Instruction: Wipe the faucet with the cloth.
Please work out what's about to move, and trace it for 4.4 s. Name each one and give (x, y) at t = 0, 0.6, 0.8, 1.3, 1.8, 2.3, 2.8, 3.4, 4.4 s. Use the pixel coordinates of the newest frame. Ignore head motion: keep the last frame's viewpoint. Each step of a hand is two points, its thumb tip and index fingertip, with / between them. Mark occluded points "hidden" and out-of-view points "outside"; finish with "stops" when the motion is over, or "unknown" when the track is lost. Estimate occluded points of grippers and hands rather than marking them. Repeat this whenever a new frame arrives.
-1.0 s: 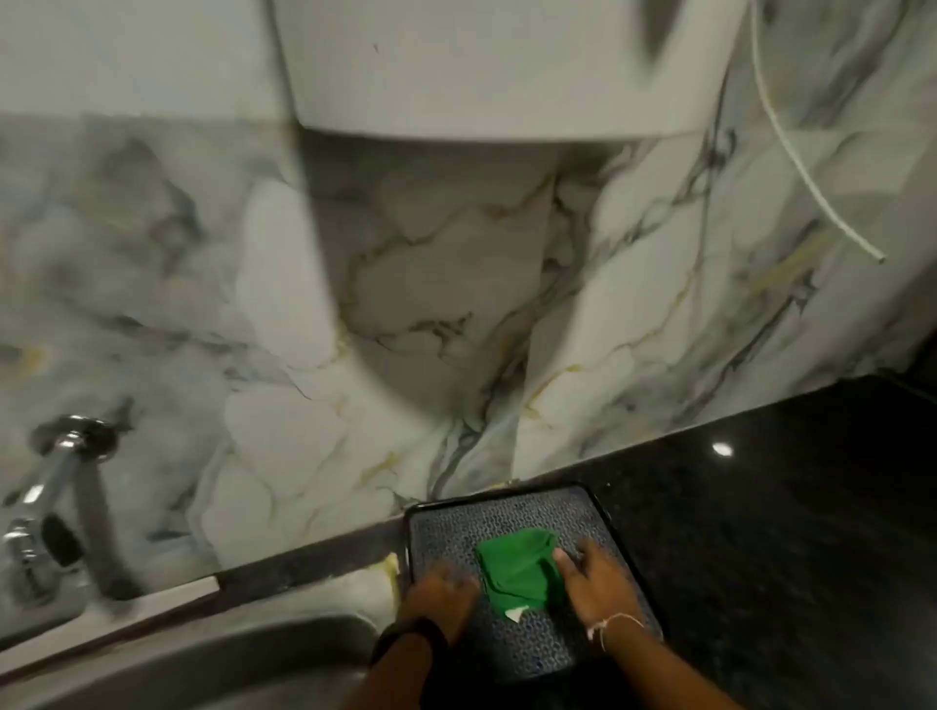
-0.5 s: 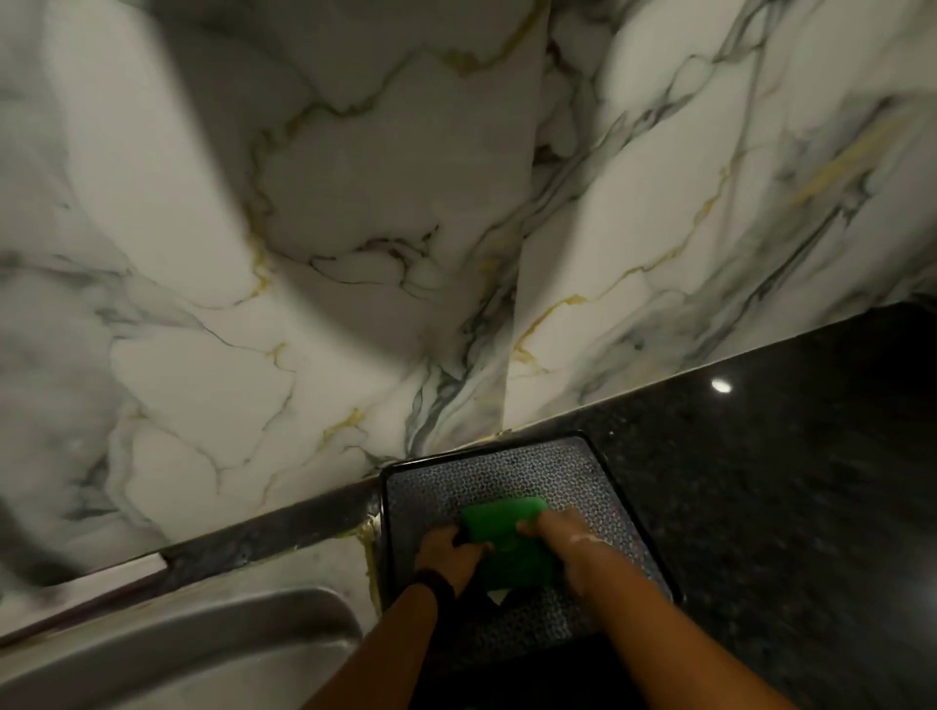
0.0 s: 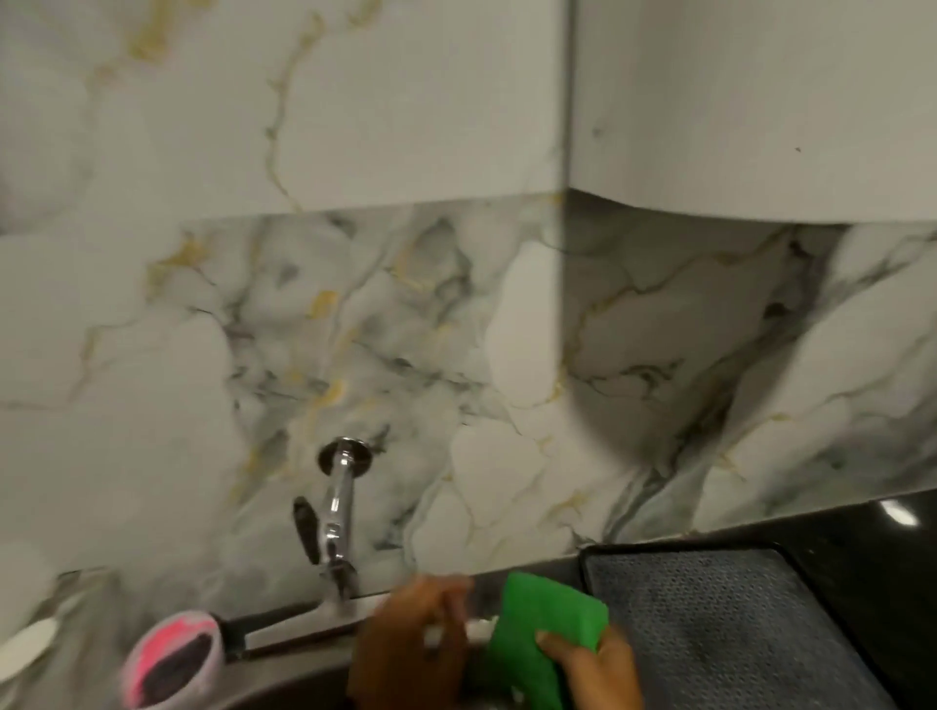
green cloth: (542, 632) (363, 460) (380, 486) (330, 468) (309, 474) (340, 481) (318, 491) (332, 473) (346, 573)
left hand: (460, 597)/(473, 584) (257, 314)/(262, 245) stops
right hand: (539, 633)/(550, 609) (369, 476)/(360, 449) (352, 495)/(356, 484) (303, 506)/(318, 480) (292, 495)/(303, 465) (312, 461)/(348, 459) (300, 530)/(299, 494) (303, 499)/(314, 452) (338, 553)/(360, 522)

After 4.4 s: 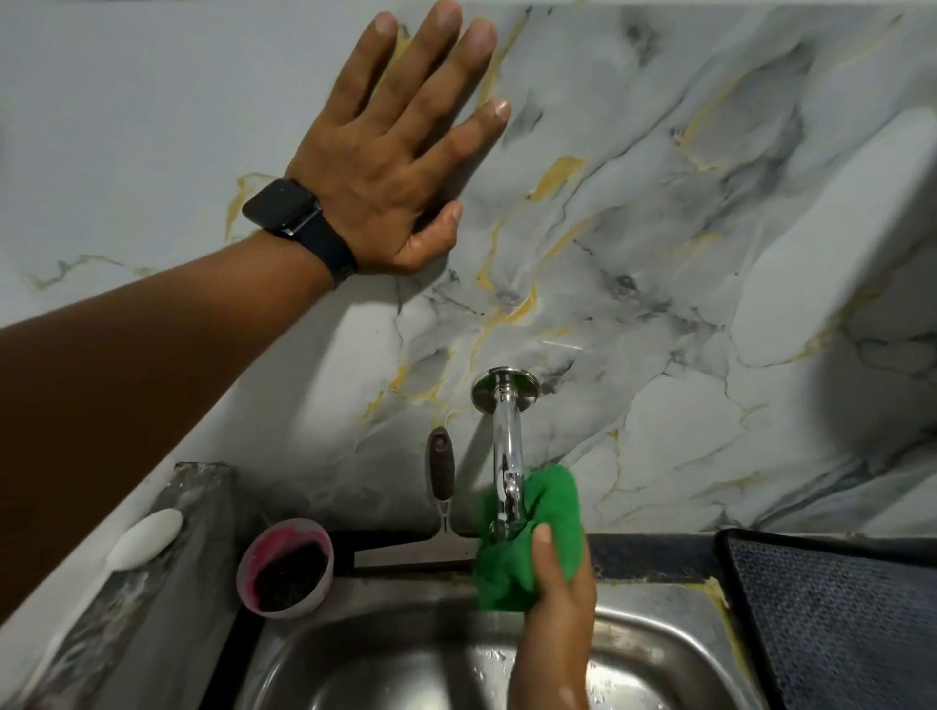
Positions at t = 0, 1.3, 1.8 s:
green cloth: (527, 539) (497, 416) (535, 630)
left hand: (464, 185)/(502, 70) (454, 169)/(495, 53) (583, 399)/(590, 287)
right hand: (523, 516)/(540, 478) (450, 470)/(461, 392) (558, 688)/(538, 564)

